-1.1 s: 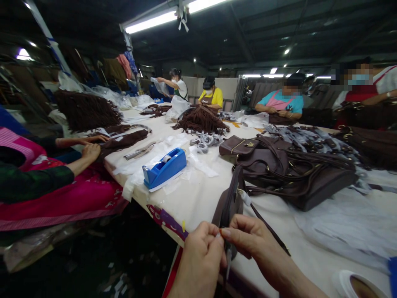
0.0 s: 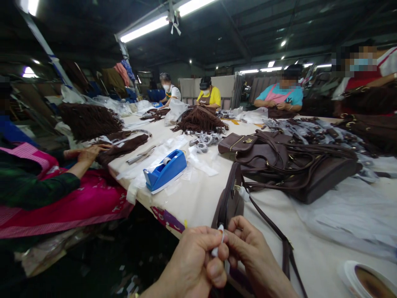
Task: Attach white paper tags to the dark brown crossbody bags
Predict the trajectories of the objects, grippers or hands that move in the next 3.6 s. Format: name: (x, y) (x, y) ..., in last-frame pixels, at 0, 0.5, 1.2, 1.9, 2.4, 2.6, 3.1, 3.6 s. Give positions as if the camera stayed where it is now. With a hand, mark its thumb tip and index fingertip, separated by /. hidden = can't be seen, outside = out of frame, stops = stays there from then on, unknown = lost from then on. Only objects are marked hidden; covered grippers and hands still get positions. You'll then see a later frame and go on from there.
dark brown crossbody bag: (228, 215) (228, 214) (222, 229) (216, 208) (226, 213) (226, 214) (228, 213) (227, 208)
small folded white paper tag: (219, 238) (214, 240) (210, 234) (207, 229) (209, 239) (208, 240) (212, 246) (214, 243)
left hand: (222, 235)/(224, 241) (219, 231)/(220, 246) (218, 240)/(224, 245) (211, 229)/(210, 238) (216, 237)/(212, 241) (214, 236)/(213, 243) (217, 239)/(217, 252) (220, 243)/(220, 263)
right hand: (220, 226)/(230, 235) (213, 229)/(226, 242) (207, 215)/(193, 219) (215, 225)/(212, 226) (235, 248)/(221, 240) (233, 250)/(221, 242) (235, 246)/(219, 234) (222, 238)/(213, 231)

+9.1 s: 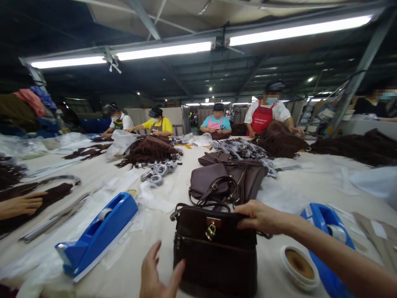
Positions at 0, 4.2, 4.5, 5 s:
white paper sleeve tag: hidden (285, 256) (253, 289) (249, 277)
right hand: (239, 228)/(238, 232) (286, 259)/(294, 265) (259, 296)/(248, 295) (252, 282)/(246, 289)

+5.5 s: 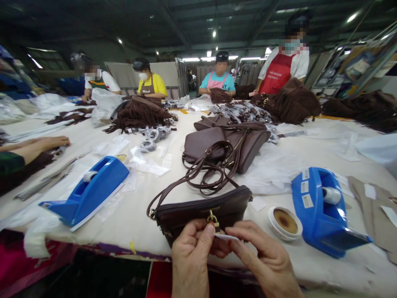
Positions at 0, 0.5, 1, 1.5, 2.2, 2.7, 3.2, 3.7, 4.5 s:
dark brown crossbody bag: (202, 214) (204, 216) (204, 214) (203, 215) (202, 215) (202, 211) (202, 208) (203, 205) (204, 204)
white paper sleeve tag: (226, 238) (227, 249) (224, 245) (222, 238) (225, 241) (220, 233) (213, 228) (213, 225) (212, 220)
left hand: (214, 223)/(215, 229) (213, 224)/(215, 233) (213, 224)/(215, 234) (213, 223)/(217, 232) (213, 222)/(217, 234) (211, 222)/(217, 224) (210, 223)/(206, 212) (207, 220)/(209, 212) (204, 212)/(208, 207)
right hand: (234, 245)/(227, 239) (229, 253)/(234, 260) (225, 247)/(228, 255) (226, 244)/(224, 250) (229, 239)/(224, 253) (224, 230)/(216, 234) (217, 220)/(208, 217) (218, 215)/(209, 211) (213, 209)/(210, 211)

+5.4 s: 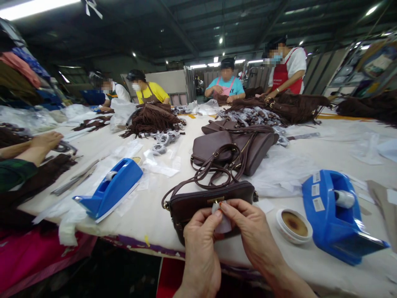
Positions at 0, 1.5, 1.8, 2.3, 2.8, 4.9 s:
white paper sleeve tag: (221, 219) (224, 227) (222, 228) (220, 222) (219, 223) hidden
left hand: (220, 210)/(220, 211) (224, 217)/(231, 214) (224, 217)/(229, 215) (219, 211)/(220, 217) (220, 212)/(223, 213) unknown
right hand: (222, 204)/(220, 208) (225, 212)/(225, 217) (223, 211)/(222, 218) (221, 208)/(219, 212) (220, 210)/(219, 213) (388, 257)/(382, 260)

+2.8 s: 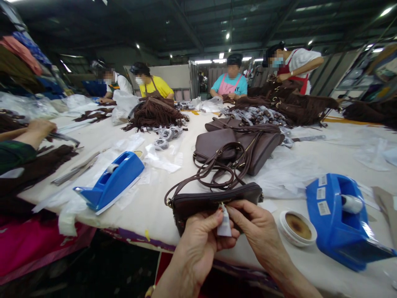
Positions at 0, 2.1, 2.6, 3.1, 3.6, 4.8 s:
piece of clear tape: hidden outside (396, 280) (244, 252) hidden hidden
right hand: (226, 209)/(223, 212) outside/(393, 269) (365, 281)/(355, 283) (255, 265)/(254, 270) (227, 213)/(240, 226) (224, 208)/(240, 220)

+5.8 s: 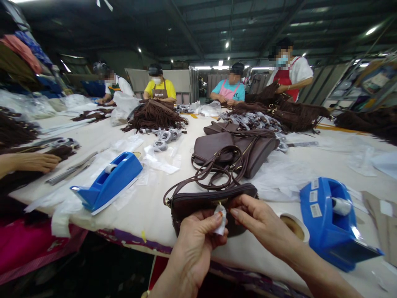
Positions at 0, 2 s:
dark brown crossbody bag: (212, 205) (209, 216)
white paper sleeve tag: (220, 219) (225, 229)
left hand: (228, 214)/(226, 211) (223, 224)/(220, 222)

